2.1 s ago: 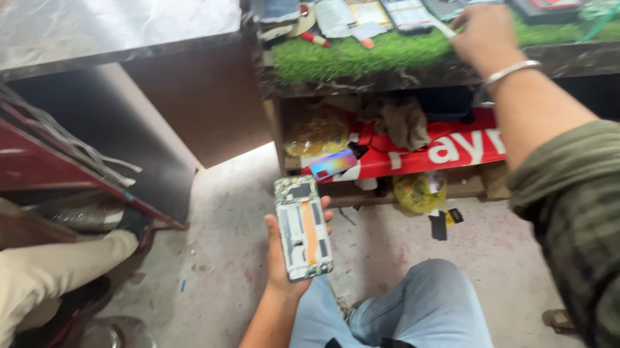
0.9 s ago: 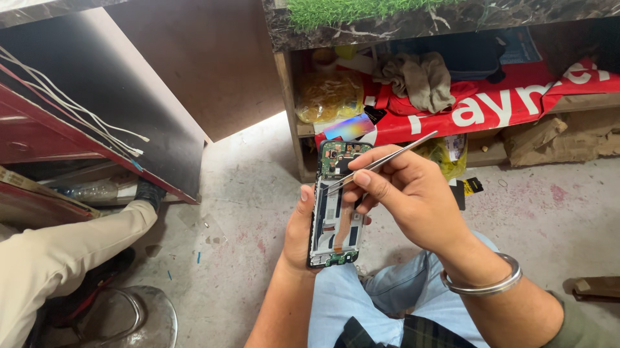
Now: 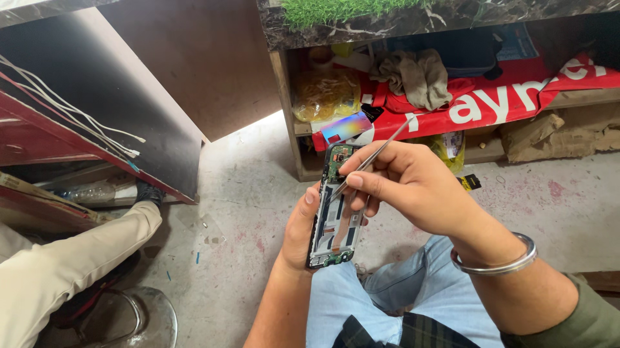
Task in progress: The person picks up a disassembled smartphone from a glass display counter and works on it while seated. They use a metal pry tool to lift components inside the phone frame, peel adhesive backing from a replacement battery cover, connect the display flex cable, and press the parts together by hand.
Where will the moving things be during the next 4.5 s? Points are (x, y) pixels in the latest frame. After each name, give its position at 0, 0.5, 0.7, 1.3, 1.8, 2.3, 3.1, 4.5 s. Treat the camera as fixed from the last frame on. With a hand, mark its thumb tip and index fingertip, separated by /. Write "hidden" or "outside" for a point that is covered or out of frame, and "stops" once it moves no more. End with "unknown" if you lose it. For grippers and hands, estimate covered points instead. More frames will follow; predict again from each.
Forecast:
disassembled smartphone frame: (336, 207) (334, 209) (336, 210) (340, 210) (339, 212) (331, 202) (327, 194) (355, 224)
metal tweezers: (372, 158) (377, 154) (375, 161) (380, 158) (367, 148) (411, 167) (385, 229) (391, 163)
left hand: (305, 190)/(352, 183) (304, 192)/(352, 182) (305, 193)/(350, 192) (319, 195)/(350, 183) (328, 198)/(346, 177) (297, 189)/(342, 166) (294, 186)/(299, 157) (320, 190)/(356, 185)
right hand: (359, 179)/(349, 173) (361, 174)/(352, 167) (359, 179)/(352, 175) (357, 178)/(356, 177) (344, 173)/(346, 173) (388, 183)/(382, 177) (358, 239)/(370, 222) (363, 185)/(360, 174)

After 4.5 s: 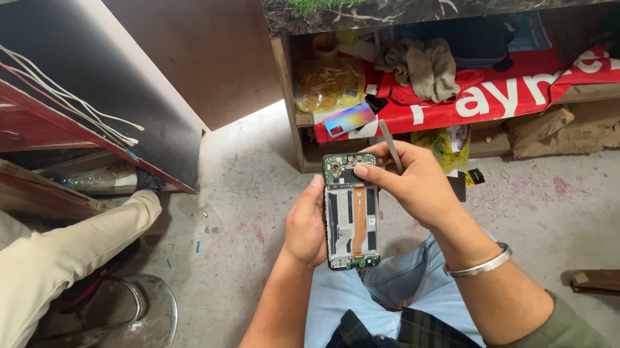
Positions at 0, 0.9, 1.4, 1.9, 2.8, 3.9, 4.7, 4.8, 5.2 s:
disassembled smartphone frame: (352, 211) (350, 211) (352, 212) (353, 212) (351, 210) (353, 178) (361, 199) (355, 207) (348, 204)
metal tweezers: (391, 148) (388, 155) (390, 154) (387, 155) (384, 161) (388, 154) (393, 151) (385, 158) (430, 160)
left hand: (316, 175)/(354, 171) (330, 180)/(350, 179) (336, 185)/(355, 177) (355, 192)/(358, 183) (347, 184)/(351, 174) (374, 201)/(347, 154) (349, 184)/(329, 152) (345, 180)/(338, 160) (332, 178)/(335, 164)
right hand: (362, 170)/(359, 159) (357, 177)/(361, 167) (359, 173)/(362, 167) (365, 169)/(362, 167) (366, 174)/(365, 179) (361, 161)/(369, 169) (373, 161)/(371, 166) (364, 168)/(364, 172) (441, 139)/(402, 152)

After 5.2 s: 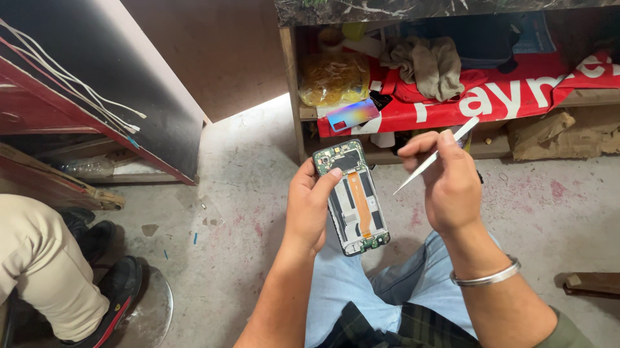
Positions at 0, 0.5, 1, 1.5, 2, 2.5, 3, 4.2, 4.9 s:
metal tweezers: (436, 156) (395, 169) (392, 158) (391, 160) (391, 161) (388, 169) (388, 185) (399, 197) (386, 205)
left hand: (336, 170)/(339, 157) (337, 167)/(351, 162) (345, 180)/(360, 161) (343, 183)/(359, 164) (345, 182)/(360, 164) (341, 181)/(356, 161) (339, 177)/(351, 158) (334, 183)/(331, 140) (337, 191)/(329, 138)
right hand: (448, 135)/(408, 147) (380, 176)/(380, 161) (374, 166)/(378, 156) (373, 171)/(375, 159) (369, 172)/(375, 164) (368, 180)/(371, 171) (367, 190)/(372, 186) (375, 200)/(382, 191) (370, 210)/(372, 201)

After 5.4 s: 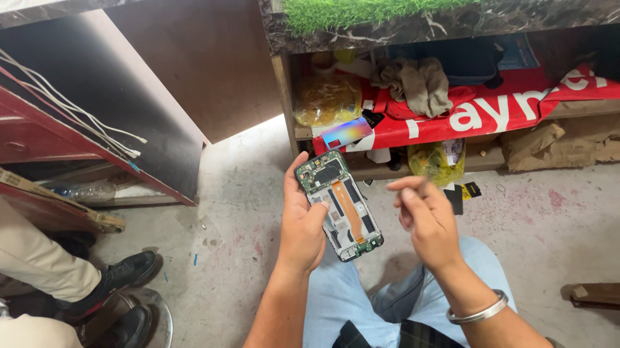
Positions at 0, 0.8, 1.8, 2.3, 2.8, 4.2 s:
disassembled smartphone frame: (339, 205) (330, 209) (311, 223) (309, 219) (301, 218) (284, 185)
metal tweezers: (417, 196) hidden (433, 238) (434, 207) (435, 92) hidden
left hand: (326, 206)/(307, 156) (309, 188)/(300, 150) (251, 199)/(291, 147) (248, 196)/(287, 149) (239, 193)/(277, 146) (231, 172)/(264, 133)
right hand: (409, 193)/(393, 190) (357, 270)/(354, 237) (451, 219)/(399, 230) (417, 210)/(409, 201) (423, 111)/(419, 109) outside

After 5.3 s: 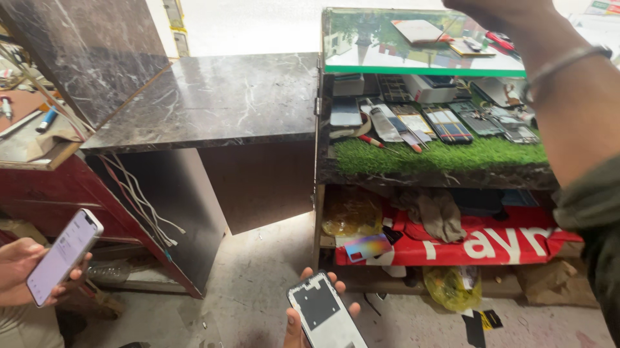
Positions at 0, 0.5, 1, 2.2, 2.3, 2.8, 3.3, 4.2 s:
disassembled smartphone frame: (327, 321) (343, 341) (350, 340) outside outside outside outside outside
black replacement display with orange flex cable: hidden (521, 219) (475, 342) (395, 341) (398, 343) (396, 341) outside outside
left hand: (289, 301)/(308, 267) (311, 324)/(310, 275) (325, 335)/(315, 278) outside/(333, 289) outside/(335, 291) outside/(339, 295) outside/(337, 294) outside/(340, 298)

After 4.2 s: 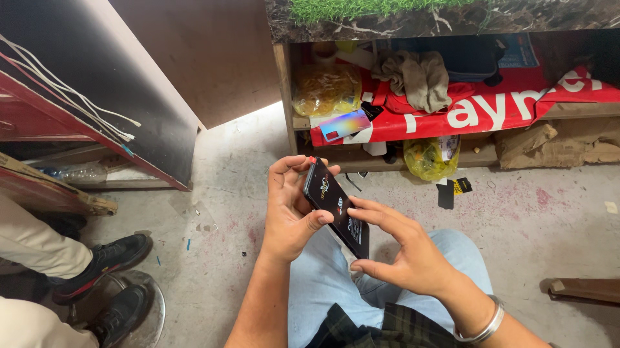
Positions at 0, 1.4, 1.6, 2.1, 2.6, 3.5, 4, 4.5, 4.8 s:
disassembled smartphone frame: (331, 213) (336, 202) (333, 203) (320, 197) (324, 198) (323, 199) (325, 207) (326, 206) (328, 203)
black replacement display with orange flex cable: (337, 209) (337, 201) (334, 202) (320, 196) (324, 197) (323, 198) (325, 206) (326, 205) (328, 203)
left hand: (331, 219)/(304, 157) (313, 180)/(309, 177) (302, 180)/(301, 178) (277, 170)/(279, 174) (289, 173)/(285, 173) (298, 174)/(290, 178) (307, 173)/(299, 176) stops
right hand: (355, 270)/(350, 212) (346, 257)/(358, 204) (357, 246)/(360, 208) (367, 238)/(368, 223) (371, 231)/(372, 227) (364, 230)/(362, 212) (352, 240)/(344, 221) (352, 238)/(345, 221) (353, 239)/(349, 215)

